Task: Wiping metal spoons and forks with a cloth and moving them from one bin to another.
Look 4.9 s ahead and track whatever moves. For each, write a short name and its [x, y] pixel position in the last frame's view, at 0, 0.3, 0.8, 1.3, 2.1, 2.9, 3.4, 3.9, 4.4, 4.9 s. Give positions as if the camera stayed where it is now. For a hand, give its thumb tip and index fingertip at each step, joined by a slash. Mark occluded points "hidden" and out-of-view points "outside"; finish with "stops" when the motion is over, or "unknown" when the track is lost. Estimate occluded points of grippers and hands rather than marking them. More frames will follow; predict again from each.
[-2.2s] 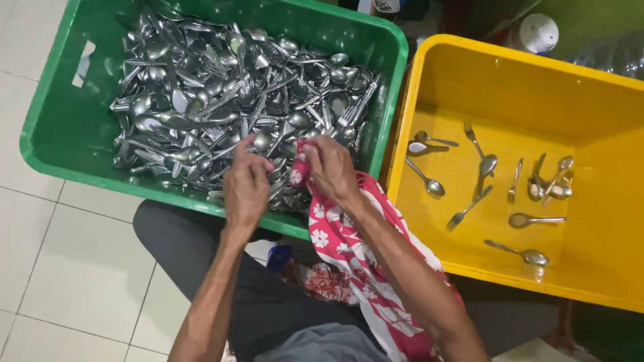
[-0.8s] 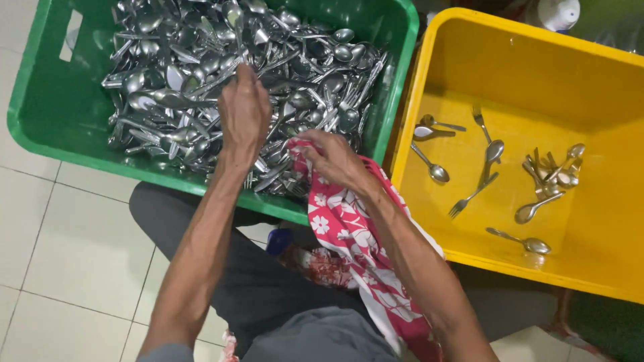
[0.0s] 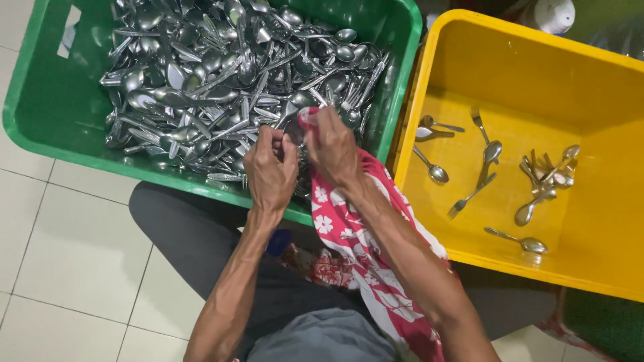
red and white floral cloth: [360, 246] [361, 241] [359, 223] [357, 230] [362, 237] [364, 246] [364, 255] [366, 253] [364, 248] [361, 238]
short wide metal soup spoon: [291, 127] [294, 129] [287, 129] [292, 119] [310, 87] [316, 123] [317, 127] [303, 124] [310, 135] [311, 140]
left hand: [283, 138]/[285, 137] [274, 142]/[277, 140] [257, 125]/[260, 124] [277, 103]/[279, 103] [328, 131]/[328, 135] [307, 138]/[316, 148] [307, 145]/[317, 159] [294, 141]/[305, 150] [304, 154]/[306, 162] [306, 160]/[308, 144]
right hand: [312, 127]/[310, 119] [321, 122]/[319, 117] [324, 111]/[320, 106] [311, 136]/[307, 136] [328, 118]/[325, 118] [323, 122]/[320, 117] [318, 126]/[320, 130] [310, 131]/[305, 124] [315, 120]/[310, 118] [316, 125]/[319, 120]

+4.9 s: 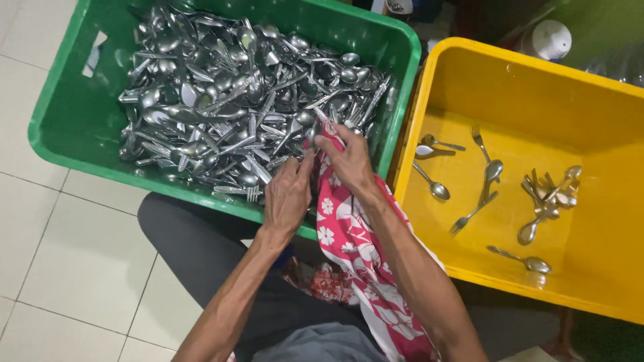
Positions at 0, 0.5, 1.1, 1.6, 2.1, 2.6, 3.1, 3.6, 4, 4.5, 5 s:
red and white floral cloth: [360, 246] [356, 247] [360, 258] [352, 252] [359, 250] [360, 256] [357, 251] [354, 257] [357, 268] [358, 260] [354, 265]
short wide metal soup spoon: [313, 151] [294, 163] [273, 131] [283, 128] [266, 131] [297, 139] [285, 135] [291, 131] [305, 115] [527, 170] [527, 170]
left hand: [308, 170]/[310, 154] [283, 124]/[306, 117] [254, 99]/[272, 102] [266, 98]/[282, 102] [245, 99]/[264, 96] [291, 132]/[299, 118] [265, 103]/[290, 97] [276, 104]/[305, 107] [271, 75]/[307, 77] [351, 99]/[348, 98] [363, 92]/[358, 91]
right hand: [318, 136]/[321, 132] [317, 140]/[310, 144] [298, 173]/[292, 172] [304, 164]/[299, 165] [324, 152]/[318, 142] [308, 142]/[300, 129] [299, 155]/[296, 141] [300, 156]/[288, 138] [300, 193]/[295, 187] [302, 189]/[299, 178] [294, 186]/[298, 185]

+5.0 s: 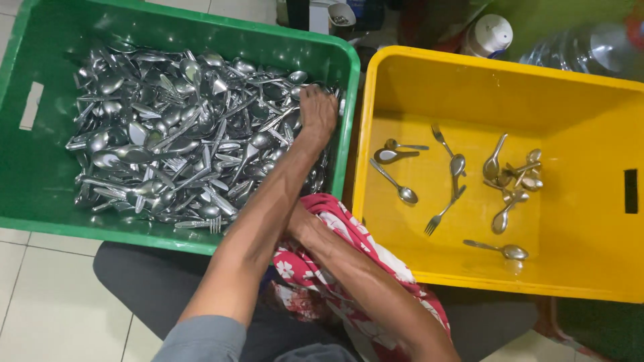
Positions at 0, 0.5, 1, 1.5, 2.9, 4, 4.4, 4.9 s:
red and white floral cloth: [337, 277] [336, 273] [332, 263] [335, 248] [332, 266] [334, 272] [342, 262] [339, 266]
long-handled metal tablespoon: hidden [298, 85] [237, 153] [271, 166] [265, 169] [264, 175] [281, 174] [278, 169]
left hand: [329, 103]/[324, 103] [296, 88]/[293, 86] [236, 159]/[243, 160] [275, 174]/[268, 186] [253, 188]/[263, 200] [257, 190]/[265, 200] [273, 197]/[272, 200] [261, 194]/[266, 198]
right hand: [269, 204]/[273, 203] [271, 205]/[269, 200] [278, 192]/[269, 171] [308, 148]/[302, 136] [279, 146]/[279, 144] [276, 151]/[268, 145] [293, 137]/[292, 136] [293, 137]/[291, 128]

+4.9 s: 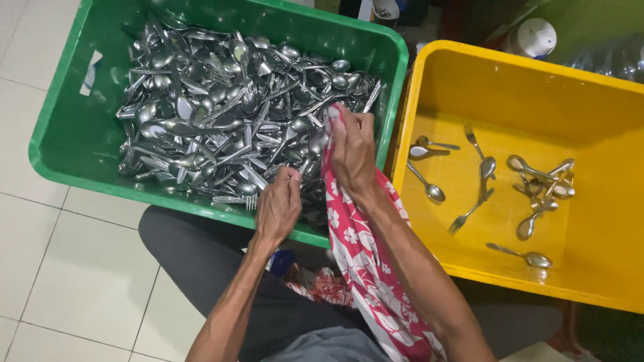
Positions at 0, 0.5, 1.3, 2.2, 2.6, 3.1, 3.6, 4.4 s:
red and white floral cloth: [367, 251] [357, 253] [359, 248] [357, 254] [356, 260] [360, 250] [358, 250] [358, 260]
long-handled metal tablespoon: [313, 153] [274, 130] [324, 107] [280, 128] [274, 116] [299, 136] [302, 144] [306, 184]
left hand: [294, 176]/[297, 181] [268, 163]/[276, 164] [306, 145]/[304, 143] [257, 91]/[284, 114] [288, 121]/[308, 120] [286, 152]/[300, 148] [295, 166]/[302, 160] [302, 142]/[300, 133]
right hand: [332, 123]/[330, 114] [321, 133]/[315, 122] [330, 131]/[329, 145] [300, 154]/[309, 174] [303, 149]/[304, 173] [321, 137]/[317, 125] [317, 135]/[312, 130] [308, 144]/[308, 145]

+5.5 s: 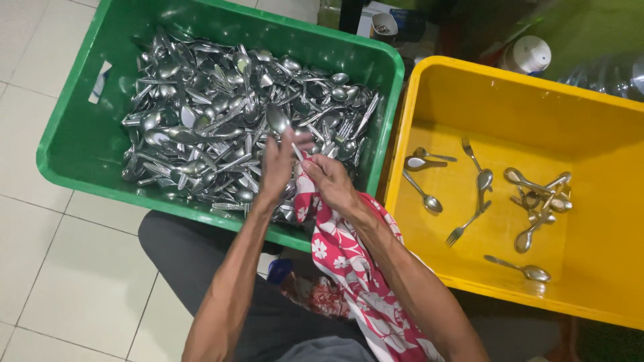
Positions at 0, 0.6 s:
long-handled metal tablespoon: [287, 134] [301, 155]
left hand: [291, 134]/[299, 128] [292, 167]/[305, 173]
right hand: [306, 167]/[304, 176] [309, 146]/[306, 142]

